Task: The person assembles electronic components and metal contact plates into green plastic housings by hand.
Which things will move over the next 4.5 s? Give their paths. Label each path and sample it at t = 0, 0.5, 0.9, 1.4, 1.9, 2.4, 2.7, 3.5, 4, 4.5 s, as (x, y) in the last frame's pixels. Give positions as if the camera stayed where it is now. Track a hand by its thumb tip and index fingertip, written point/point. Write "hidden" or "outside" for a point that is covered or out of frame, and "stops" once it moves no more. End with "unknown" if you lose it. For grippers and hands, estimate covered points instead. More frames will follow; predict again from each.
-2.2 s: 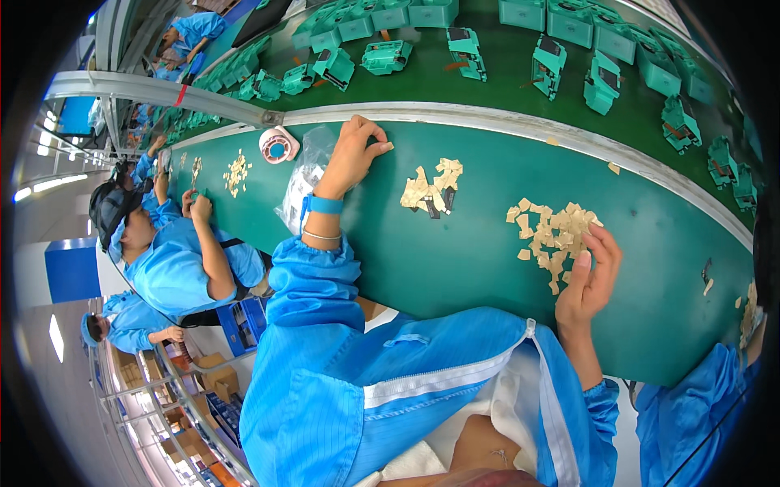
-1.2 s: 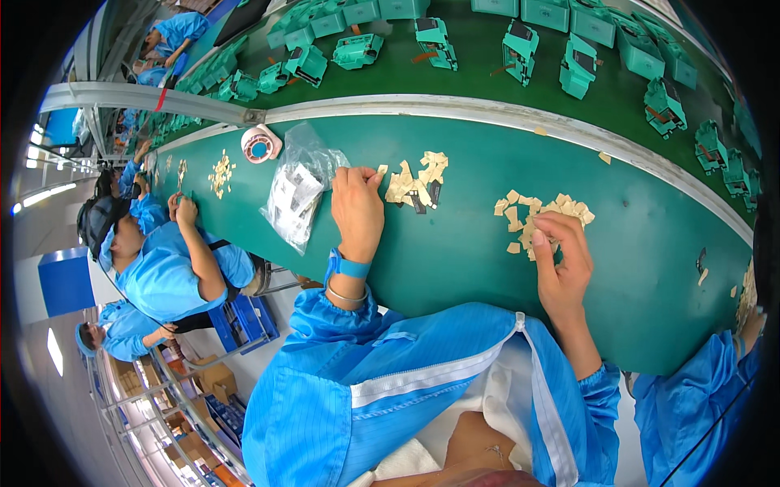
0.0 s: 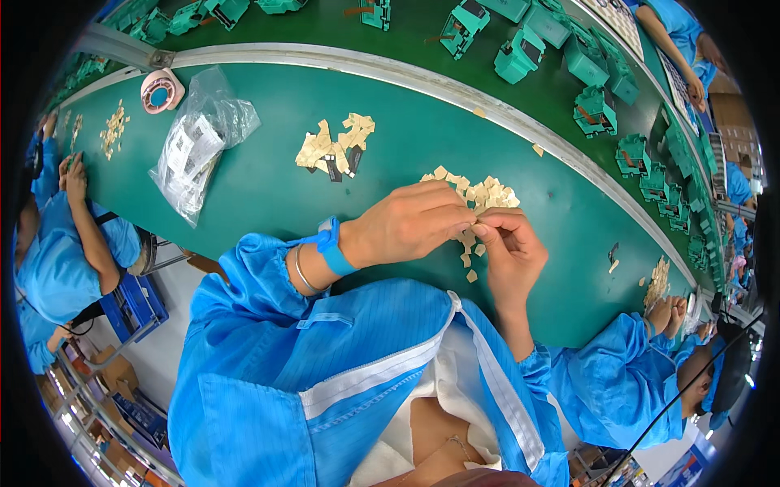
green plastic housing: (520, 55) (520, 55) (520, 55) (520, 55) (520, 55) (481, 63) (467, 144) (464, 246) (460, 237) (460, 228)
black adhesive contact strip: (475, 220) (480, 225) (477, 224) (464, 239) (511, 231) (509, 229) (529, 238) (543, 196) (558, 246) (530, 274)
left hand: (461, 226)/(470, 212) (464, 225)/(469, 218) (462, 228)/(472, 219) (456, 230)/(462, 232) (444, 228)/(447, 211) (481, 41)/(514, 33) (492, 132)/(489, 126) (459, 260)/(486, 216) (471, 244)/(477, 211) (481, 265)/(462, 193)
right hand: (477, 224)/(484, 218) (478, 250)/(486, 248) (475, 234)/(481, 226) (472, 243)/(471, 235) (516, 236)/(521, 235) (515, 231)/(527, 230) (527, 242)/(544, 235) (506, 266)/(547, 197) (519, 287)/(566, 251) (518, 277)/(537, 266)

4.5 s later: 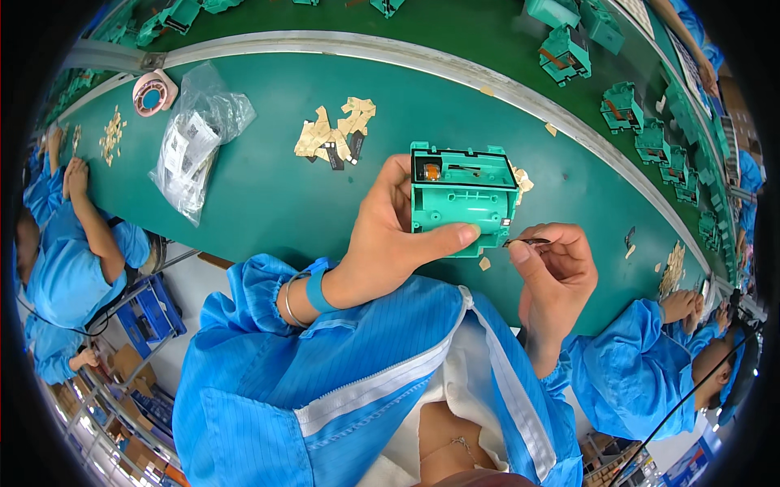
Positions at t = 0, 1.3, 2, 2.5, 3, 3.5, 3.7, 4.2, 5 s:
green plastic housing: (462, 200) (491, 226) (501, 222) (495, 220) (499, 223) (502, 225) (503, 226) (495, 222) outside
black adhesive contact strip: (528, 241) (523, 246) (505, 256) (491, 255) (492, 256) (493, 257) (493, 260) (491, 249) hidden
left hand: (470, 231)/(449, 157) (475, 241)/(465, 171) (468, 230)/(472, 171) (450, 220)/(473, 188) unknown
right hand: (515, 245)/(536, 232) (522, 252)/(529, 231) (512, 256)/(537, 247) (503, 245)/(521, 243) unknown

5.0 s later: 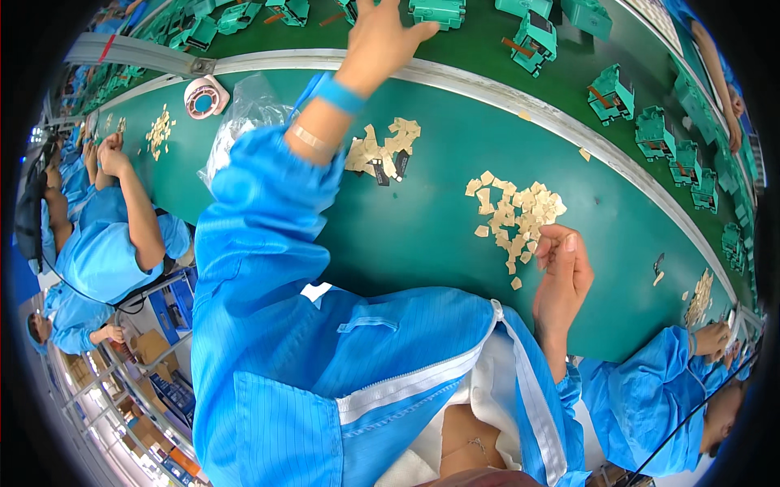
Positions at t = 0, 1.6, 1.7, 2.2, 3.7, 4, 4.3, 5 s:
black adhesive contact strip: hidden (519, 254) (518, 255) (527, 259) (531, 253) (531, 258) (538, 261) (526, 271)
left hand: (434, 31)/outside (504, 258)/(509, 250) (504, 259)/(509, 251) (508, 261)/(514, 252) (506, 254)/(518, 245) (508, 257)/(521, 248) (512, 262)/(524, 252) (517, 262)/(518, 261)
right hand: (570, 236)/(540, 231) (515, 255)/(526, 250) (516, 256)/(526, 253) (518, 263)/(535, 261) (526, 271)/(544, 270) (526, 261)/(541, 258) (529, 265)/(539, 263) (528, 285)/(532, 271)

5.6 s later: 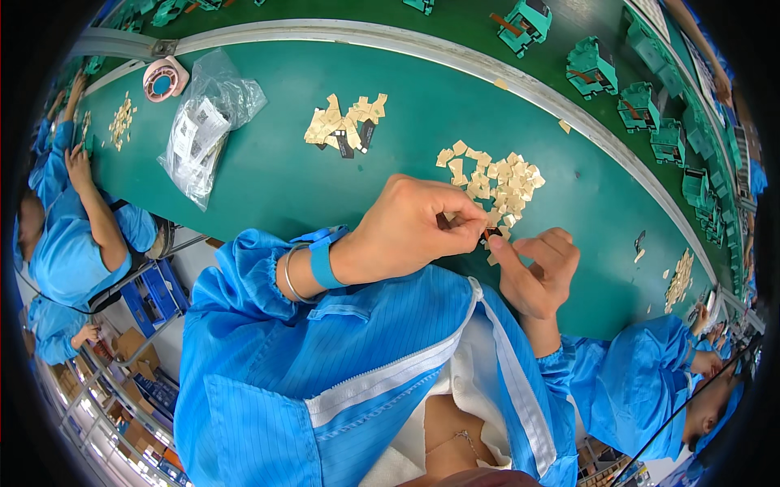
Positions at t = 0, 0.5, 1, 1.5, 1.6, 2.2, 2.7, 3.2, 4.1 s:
green plastic housing: (525, 24) (525, 24) (525, 24) (525, 24) (525, 24) (525, 24) (521, 13) (544, 225) (523, 212)
black adhesive contact strip: (492, 234) (544, 219) (556, 199) (597, 181) (598, 161) (547, 204) (561, 216) (596, 236) (566, 265)
left hand: (473, 231)/(478, 222) (480, 218)/(492, 206) (515, 219)/(511, 220) (503, 181)/(524, 212) (501, 176)/(524, 212) (470, 42)/outside (513, 32)/outside (537, 242)/(536, 164) (520, 234)/(505, 168)
right hand: (491, 243)/(495, 242) (562, 268)/(544, 222) (563, 255)/(545, 201) (537, 214)/(598, 186) (543, 205)/(602, 175) (552, 208)/(561, 205) (550, 223)/(567, 220) (574, 271)/(612, 240) (566, 277)/(586, 275)

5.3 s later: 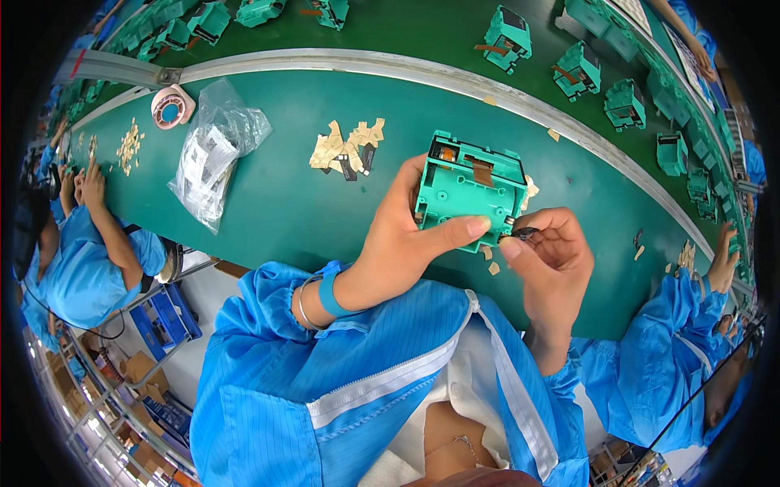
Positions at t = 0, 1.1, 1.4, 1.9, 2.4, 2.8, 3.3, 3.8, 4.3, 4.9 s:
green plastic housing: (470, 194) (501, 207) (510, 211) (512, 211) (519, 211) (535, 211) (531, 209) outside outside outside
black adhesive contact strip: (522, 233) (494, 241) (493, 243) (491, 247) (500, 247) (487, 238) (490, 236) hidden hidden hidden
right hand: (505, 242)/(525, 221) (507, 237)/(518, 235) (507, 238)/(518, 236) (494, 248)/(518, 239) (499, 258)/(525, 226) (511, 254)/(517, 210) (514, 224)/(496, 234) (559, 215)/(524, 208) (553, 233)/(528, 231) (490, 225)/(488, 213)

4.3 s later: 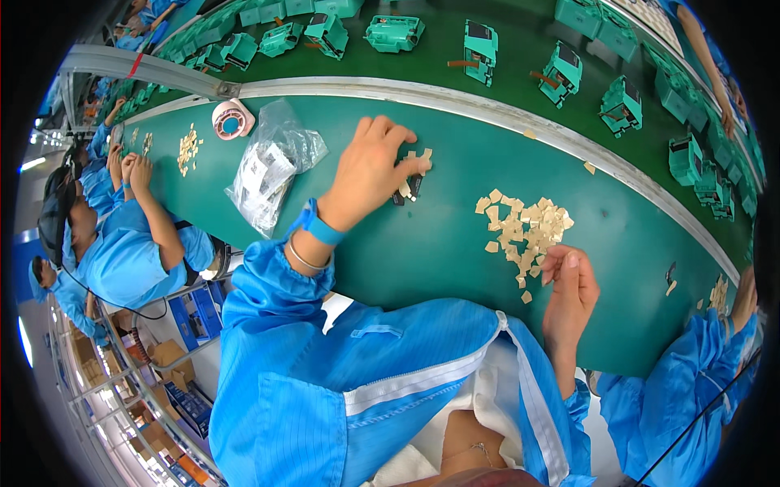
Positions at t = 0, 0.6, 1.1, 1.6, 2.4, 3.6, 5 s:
black adhesive contact strip: hidden (456, 209) (504, 249) (517, 267) (526, 273) (536, 284) (574, 288)
left hand: (417, 155)/(406, 140) (435, 201)/(447, 196) (481, 241)/(499, 236) (496, 271)/(505, 263) (506, 277)/(516, 269) (525, 282)/(530, 279) (501, 57)/(535, 36)
right hand: (571, 253)/(548, 251) (504, 242)/(503, 231) (498, 258)/(495, 253) (513, 272)/(524, 265) (526, 275)/(538, 274) (538, 299)/(543, 286) (572, 291)/(589, 289)

